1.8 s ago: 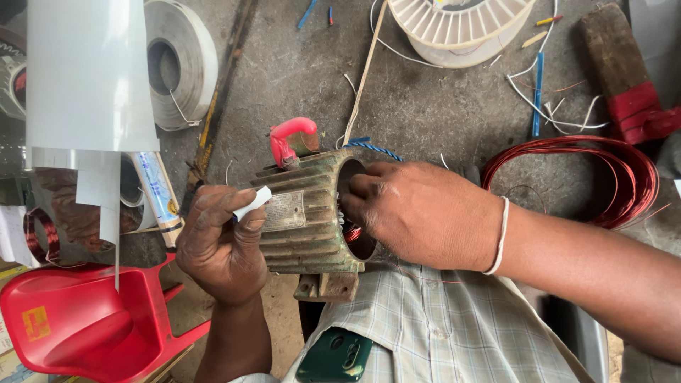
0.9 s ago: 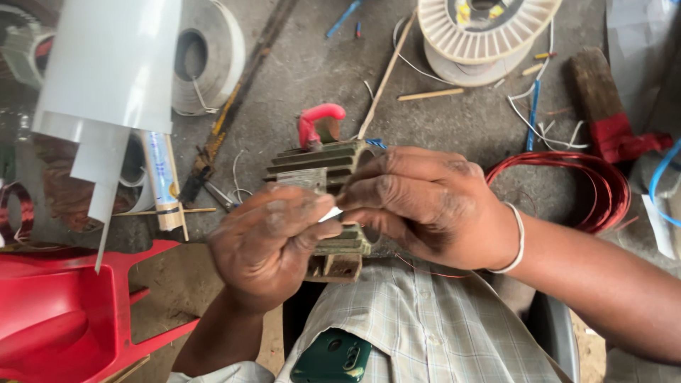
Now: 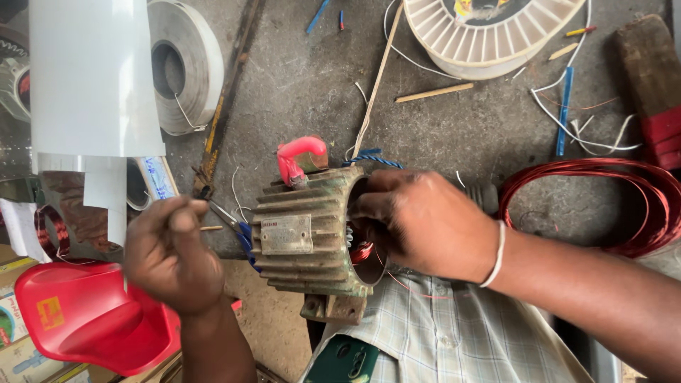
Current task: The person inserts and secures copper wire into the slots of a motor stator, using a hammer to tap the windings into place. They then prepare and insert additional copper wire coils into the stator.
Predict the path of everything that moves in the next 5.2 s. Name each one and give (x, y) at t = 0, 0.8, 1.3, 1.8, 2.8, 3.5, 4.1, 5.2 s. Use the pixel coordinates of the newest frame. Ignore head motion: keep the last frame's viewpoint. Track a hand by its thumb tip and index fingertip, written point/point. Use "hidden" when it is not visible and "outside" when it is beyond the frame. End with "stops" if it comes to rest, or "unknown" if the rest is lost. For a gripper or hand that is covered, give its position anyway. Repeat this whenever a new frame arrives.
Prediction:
left hand: (185, 209)/(183, 198) (249, 225)/(277, 213) (255, 228)/(271, 211) (289, 242)/(283, 194) (286, 219)/(301, 203) (248, 209)/(271, 209) (265, 221)/(278, 206) (253, 214)/(271, 204)
right hand: (375, 234)/(358, 214) (377, 241)/(345, 215) (374, 239)/(341, 211) (368, 243)/(340, 214) (376, 246)/(356, 225) (372, 231)/(354, 209) (366, 235)/(343, 213) (382, 233)/(366, 210)

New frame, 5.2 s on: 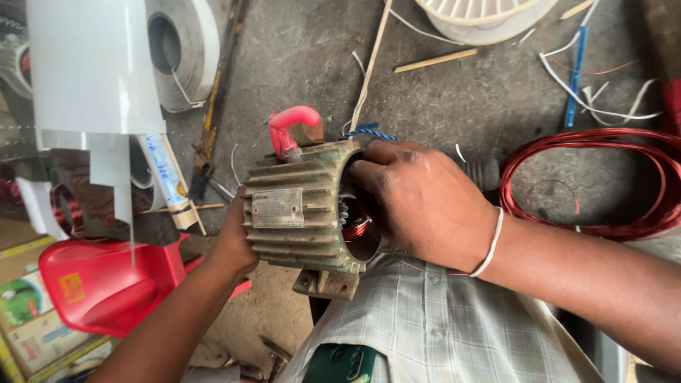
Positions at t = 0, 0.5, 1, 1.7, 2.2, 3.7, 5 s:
left hand: (254, 192)/(272, 183) (251, 186)/(286, 189) (255, 187)/(276, 182) (257, 189)/(278, 180) (277, 231)/(264, 190) (282, 235)/(267, 191) (285, 240)/(266, 198)
right hand: (377, 209)/(360, 185) (370, 221)/(358, 193) (373, 221)/(354, 195) (364, 215)/(345, 190) (365, 209)/(357, 129) (365, 220)/(346, 190) (362, 226)/(350, 196)

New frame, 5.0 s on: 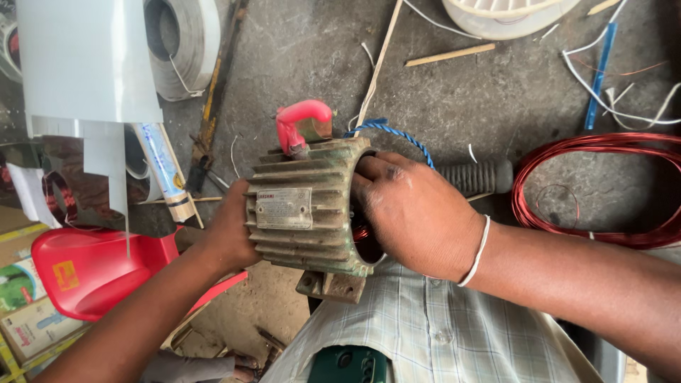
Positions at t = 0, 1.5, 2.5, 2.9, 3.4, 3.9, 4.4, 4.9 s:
left hand: (285, 235)/(265, 192) (288, 229)/(260, 178) (282, 208)/(272, 181) (256, 182)/(275, 183) (285, 230)/(272, 200) (284, 222)/(272, 188) (254, 181)/(279, 180) (255, 177)/(274, 179)
right hand: (366, 225)/(355, 194) (387, 219)/(369, 190) (365, 199)/(376, 168) (362, 194)/(371, 147) (357, 192)/(362, 138) (357, 187)/(361, 137) (353, 192)/(357, 140) (353, 193)/(364, 139)

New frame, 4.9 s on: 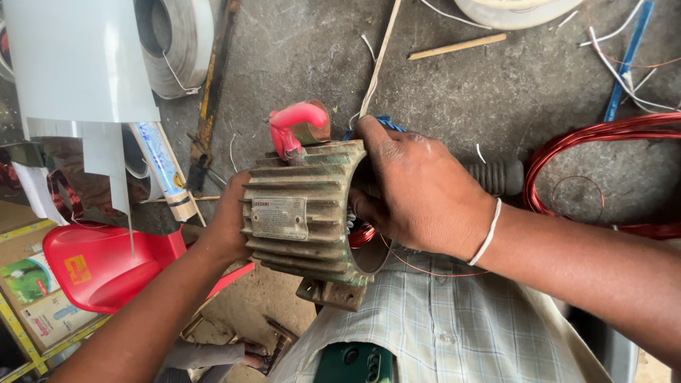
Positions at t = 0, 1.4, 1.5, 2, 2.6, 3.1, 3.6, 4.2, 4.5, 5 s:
finned motor stator with red handle: (311, 215) (312, 219) (316, 227) (349, 296) (424, 214) (390, 197) (367, 187) (354, 187) (380, 180) (360, 188)
left hand: (255, 176)/(275, 178) (226, 205)/(219, 145) (290, 234)/(262, 172) (366, 358)/(338, 348) (251, 252)/(244, 245) (342, 241)/(335, 233) (346, 232)/(346, 227) (351, 222)/(347, 226) (297, 264)/(304, 259) (313, 235)/(312, 239)
right hand: (355, 195)/(365, 139) (382, 134)/(372, 59) (357, 157)/(348, 86) outside/(362, 329) (461, 307)/(490, 222) (496, 210)/(450, 157) (403, 153)/(407, 172) (380, 153)/(382, 162) (427, 134)/(426, 154) (404, 144)/(402, 146)

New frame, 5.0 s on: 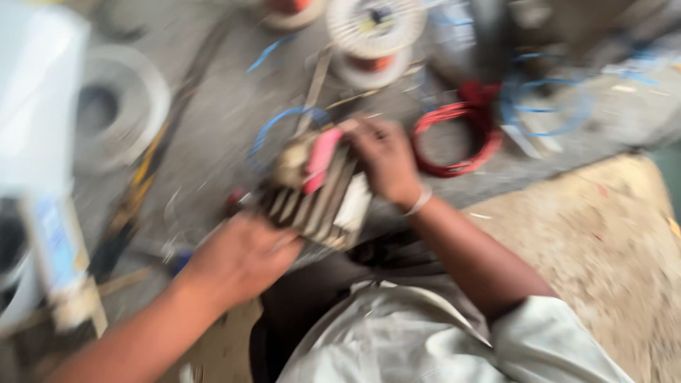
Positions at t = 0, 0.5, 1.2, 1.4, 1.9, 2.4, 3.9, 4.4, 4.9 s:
finned motor stator with red handle: (317, 189) (299, 196) (286, 194) (285, 197) (286, 184) (285, 191) (322, 194) (327, 188) (327, 190)
left hand: (281, 249)/(280, 255) (266, 248)/(274, 245) (285, 181)/(291, 178) (283, 176)/(289, 174) (281, 190)/(284, 189) (276, 206)/(278, 207) (298, 251)/(301, 242) (290, 249)/(294, 243) (282, 237)/(280, 232)
right hand: (350, 127)/(344, 140) (334, 132)/(336, 156) (313, 133)/(292, 139) (311, 137)/(291, 141) (307, 134)/(284, 144) (310, 137)/(293, 141) (352, 153)/(336, 142) (349, 131)/(336, 159) (352, 126)/(330, 146)

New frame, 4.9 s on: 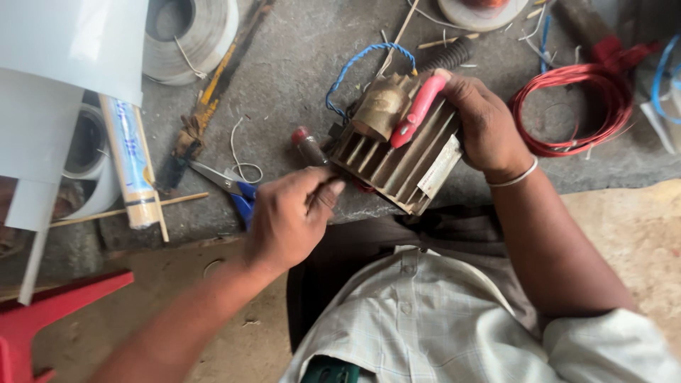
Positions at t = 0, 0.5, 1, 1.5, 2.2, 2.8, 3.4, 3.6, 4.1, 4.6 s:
left hand: (345, 188)/(342, 182) (359, 173)/(363, 178) (363, 196)/(356, 192) (370, 190)/(374, 183) (354, 205)/(368, 187) (354, 203)/(355, 184) (366, 200)/(357, 195) (367, 198)/(365, 194) (364, 176)/(341, 132) (361, 166)/(352, 145)
right hand: (448, 75)/(413, 95) (448, 92)/(428, 99) (480, 38)/(416, 50) (464, 26)/(398, 68) (465, 32)/(404, 59) (457, 31)/(393, 65) (453, 36)/(387, 68) (453, 34)/(388, 65) (460, 28)/(402, 56) (460, 33)/(397, 66)

